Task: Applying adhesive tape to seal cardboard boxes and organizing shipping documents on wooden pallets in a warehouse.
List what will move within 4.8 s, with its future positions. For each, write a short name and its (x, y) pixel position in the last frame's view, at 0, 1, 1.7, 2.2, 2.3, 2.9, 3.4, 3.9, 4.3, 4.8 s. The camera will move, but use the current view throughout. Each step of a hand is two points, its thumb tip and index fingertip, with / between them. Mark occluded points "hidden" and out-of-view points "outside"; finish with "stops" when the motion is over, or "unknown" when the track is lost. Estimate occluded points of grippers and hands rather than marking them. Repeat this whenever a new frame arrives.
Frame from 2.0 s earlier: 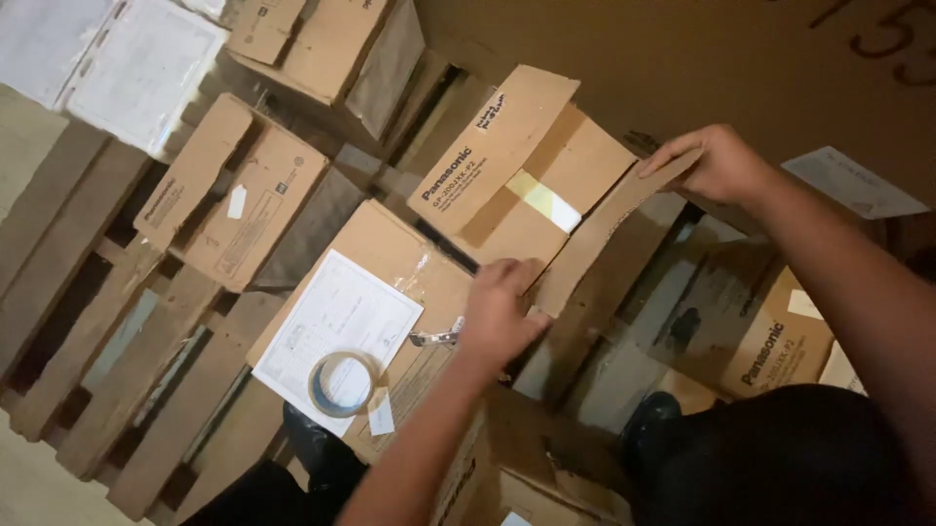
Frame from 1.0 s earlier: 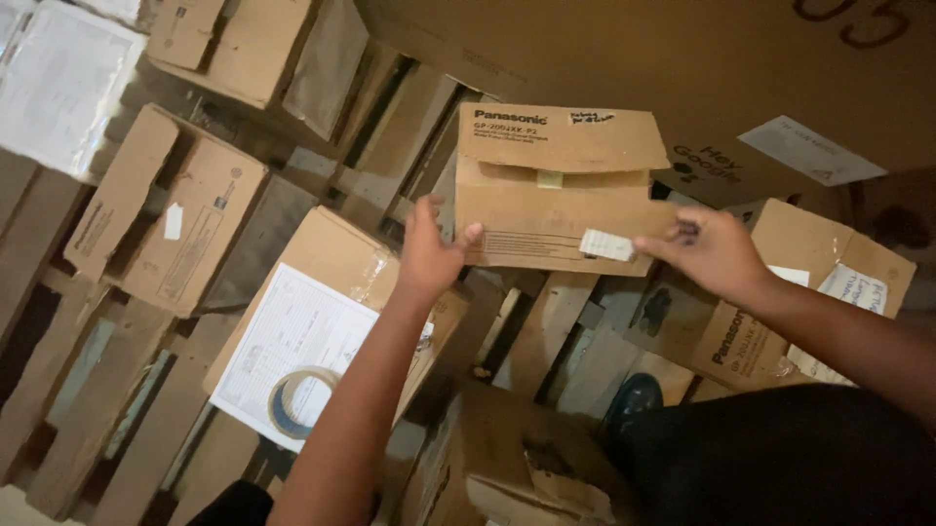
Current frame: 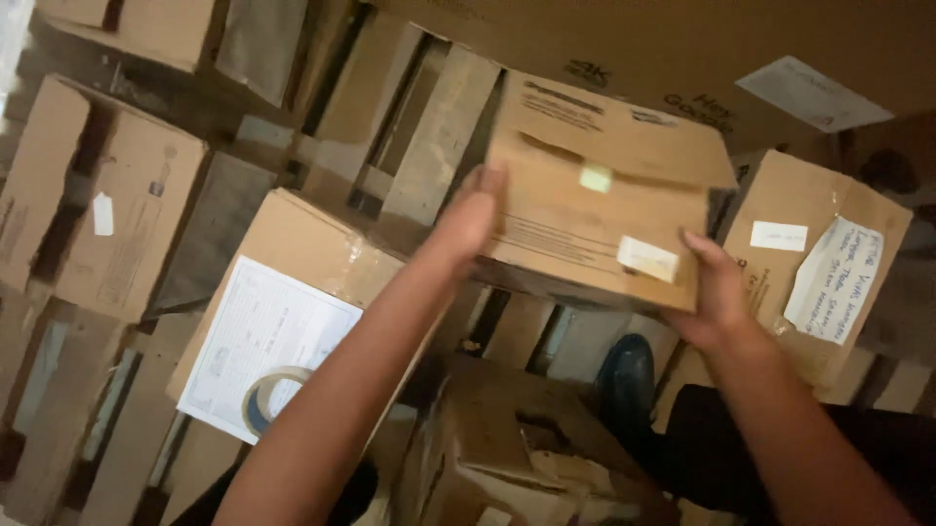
Panasonic GP-200JXK cardboard box: (603, 197) (621, 195) (620, 191) (594, 217) (592, 222) (584, 219) (594, 229) stops
roll of clear tape: (282, 402) (282, 402) (282, 402) (282, 402) (282, 402) (282, 402) (282, 402) (291, 408) (324, 375) outside
small utility knife: (388, 345) (388, 345) (388, 345) (388, 345) (388, 345) (388, 345) (373, 358) (389, 404) (481, 402) outside
left hand: (509, 157)/(491, 170) (574, 123)/(527, 114) (547, 177)/(511, 202) (521, 206)/(490, 231) (522, 213)/(491, 234) (287, 469)/(307, 426) (149, 440)/(168, 404) (273, 424)/(276, 372) (266, 398)/(282, 359) outside
right hand: (680, 232)/(651, 222) (745, 133)/(755, 166) (750, 114)/(768, 141) (703, 155)/(709, 182) (704, 165)/(703, 183) (667, 168)/(707, 142) (384, 371)/(364, 339) (399, 416)/(373, 383) (481, 385)/(463, 377) outside

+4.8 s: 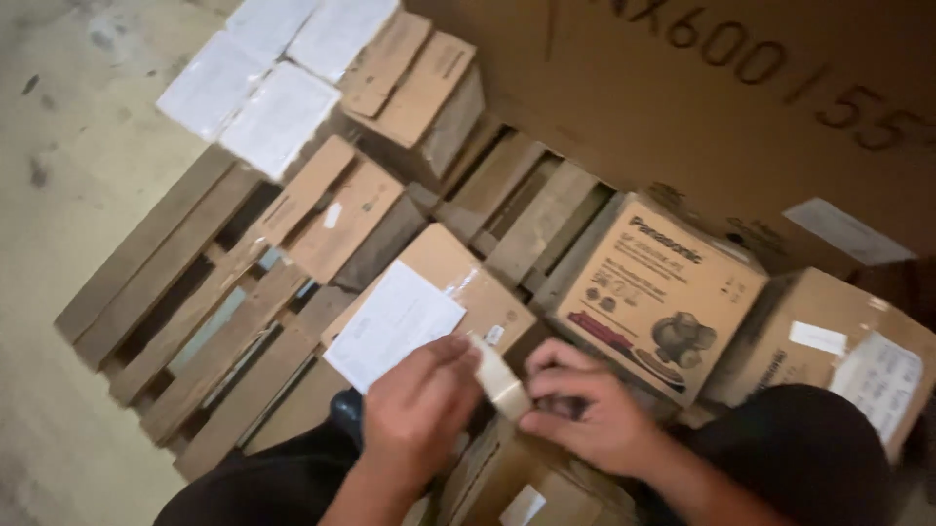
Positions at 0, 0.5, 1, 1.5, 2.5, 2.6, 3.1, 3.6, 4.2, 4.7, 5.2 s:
roll of clear tape: (499, 380) (491, 359) (497, 368) (495, 355) (516, 359) (516, 359) (504, 345) (511, 351) (516, 359) (503, 409) (498, 398)
small utility knife: (560, 405) (558, 389) (540, 387) (543, 382) (552, 370) (553, 370) (557, 372) (558, 373) (561, 374) (579, 330) (599, 317)
left hand: (479, 375)/(474, 357) (482, 332)/(497, 323) (473, 340)/(495, 314) (473, 350)/(488, 300) (501, 345)/(511, 331) (500, 346)/(509, 328) (479, 327)/(481, 306) (482, 330)/(494, 312) (487, 339)/(500, 315) (502, 382)/(528, 350) (514, 353)/(519, 321)
right hand: (519, 421)/(529, 412) (518, 393)/(514, 383) (504, 395)/(512, 397) (511, 390)/(506, 389) (516, 379)/(517, 377) (517, 382)/(519, 378) (516, 382)/(527, 386) (514, 376)/(539, 393) (521, 378)/(542, 398) (577, 334)/(557, 277) (590, 322)/(619, 313)

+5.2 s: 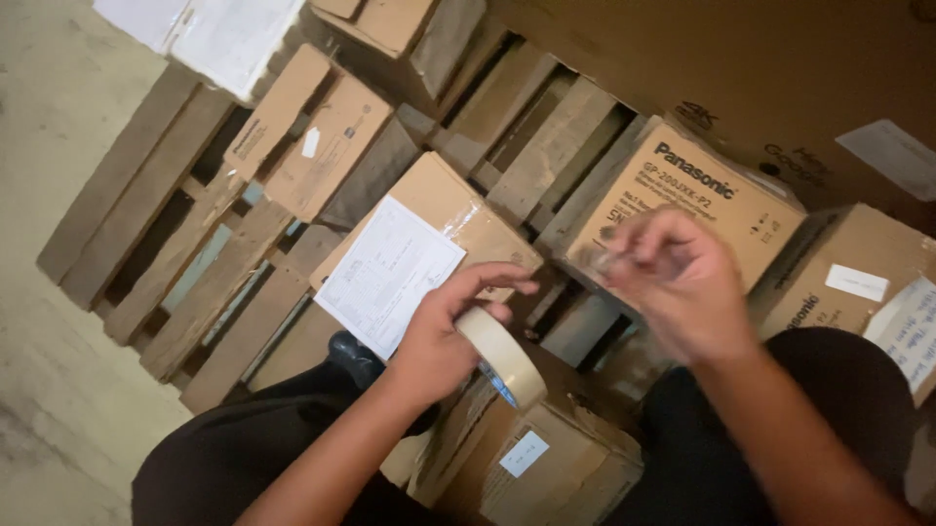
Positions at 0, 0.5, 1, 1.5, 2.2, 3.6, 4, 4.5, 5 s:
roll of clear tape: (500, 359) (466, 377) (475, 363) (477, 359) (486, 373) (479, 378) (480, 379) (485, 352) (488, 358)
small utility knife: (622, 263) (553, 418) (559, 391) (555, 381) (557, 385) (553, 392) (524, 395) (573, 391) (557, 393)
left hand: (519, 308)/(526, 269) (494, 323)/(491, 340) (495, 299)/(491, 336) (499, 302)/(487, 333) (514, 325)/(489, 345) (511, 331)/(490, 348) (511, 332)/(492, 352) (485, 298)/(484, 315) (488, 307)/(483, 324)
right hand: (611, 270)/(646, 259) (568, 439)/(559, 421) (541, 418)/(526, 391) (533, 398)/(523, 382) (542, 402)/(522, 385) (540, 407)/(519, 389) (536, 408)/(526, 388) (580, 429)/(563, 368) (538, 408)/(529, 386)

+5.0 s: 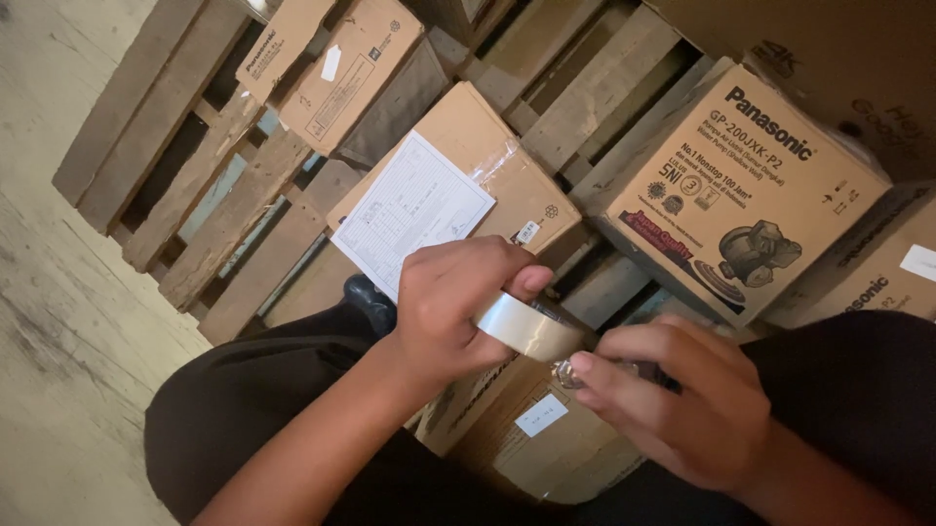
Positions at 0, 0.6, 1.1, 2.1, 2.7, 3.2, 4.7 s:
roll of clear tape: (532, 327) (536, 328) (537, 326) (549, 318) (556, 321) (560, 326) (547, 340)
small utility knife: (607, 373) (604, 375) (577, 374) (633, 381) (620, 377) (581, 349) (633, 381)
left hand: (539, 268)/(527, 286) (548, 276)/(533, 287) (543, 272)/(534, 281) (551, 264)/(542, 283) (565, 278)/(549, 284) (580, 290)/(549, 305) (553, 281)/(541, 293)
right hand: (582, 386)/(577, 363) (577, 388)/(580, 366) (580, 395)/(587, 358) (569, 361)/(583, 329) (587, 345)/(583, 333) (636, 337)/(598, 341) (611, 403)/(587, 389)

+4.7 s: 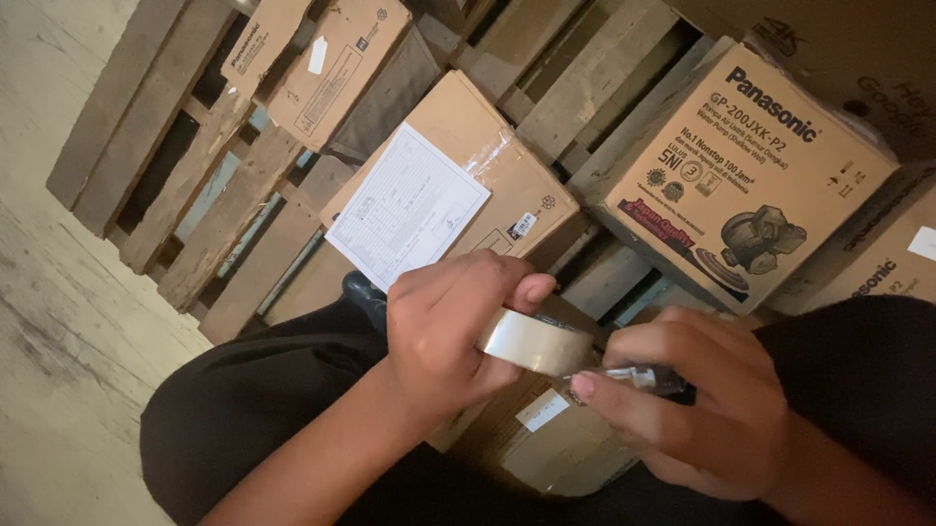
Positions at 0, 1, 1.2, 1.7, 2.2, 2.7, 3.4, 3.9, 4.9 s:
roll of clear tape: (537, 342) (534, 331) (534, 332) (533, 340) (552, 345) (557, 342) (559, 340) (558, 334) (566, 372)
small utility knife: (629, 381) (623, 371) (624, 374) (636, 370) (653, 421) (636, 423) (639, 424) (596, 373) (609, 374)
left hand: (541, 281)/(531, 293) (534, 275)/(528, 287) (533, 278)/(527, 289) (540, 283)/(528, 294) (564, 290)/(542, 305) (572, 290)/(546, 303) (573, 289)/(549, 305) (568, 287)/(539, 304) (551, 344)/(554, 339)
right hand: (606, 404)/(581, 391) (592, 384)/(581, 376) (591, 379)/(588, 378) (595, 377)/(589, 377) (579, 367)/(580, 347) (601, 368)/(577, 352) (600, 364)/(580, 358) (600, 333)/(591, 345) (612, 343)/(590, 355)

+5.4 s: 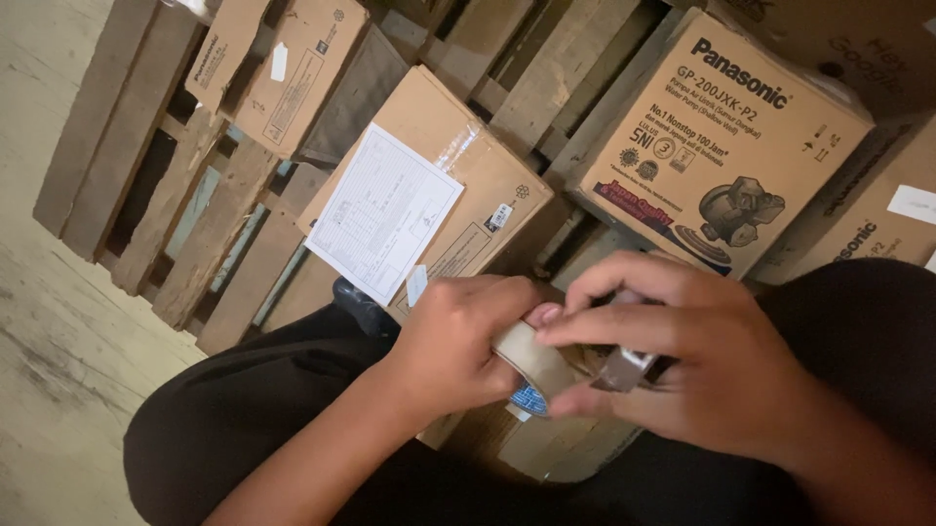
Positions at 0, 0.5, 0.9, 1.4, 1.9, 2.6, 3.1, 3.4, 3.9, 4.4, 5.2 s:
roll of clear tape: (532, 368) (532, 368) (552, 414) (573, 513) (640, 467) (583, 523) (607, 490) (734, 385) (696, 289) outside (891, 286)
small utility knife: (626, 365) (617, 347) (616, 354) (702, 439) (813, 471) outside outside outside outside outside hidden
white shipping document: (383, 213) (383, 213) (383, 213) (383, 213) (383, 213) (383, 213) (383, 213) (383, 213) (384, 209) (505, 103) (696, 127)
left hand: (505, 340)/(524, 331) (511, 348)/(535, 321) (571, 370)/(584, 373) (618, 480)/(626, 441) (636, 420)/(673, 374) (606, 521)/(691, 525) (613, 445)/(679, 396) (445, 229)/(439, 221) (414, 255)/(406, 212) (533, 145)/(560, 111) (645, 181)/(688, 163)
right hand: (550, 419)/(539, 340) (547, 376)/(564, 367) (616, 360)/(628, 350) (623, 478)/(640, 431) (701, 492)/(711, 451) (816, 392)/(830, 355) outside/(879, 522) (848, 418)/(903, 368) (880, 255)/(903, 235) outside outside

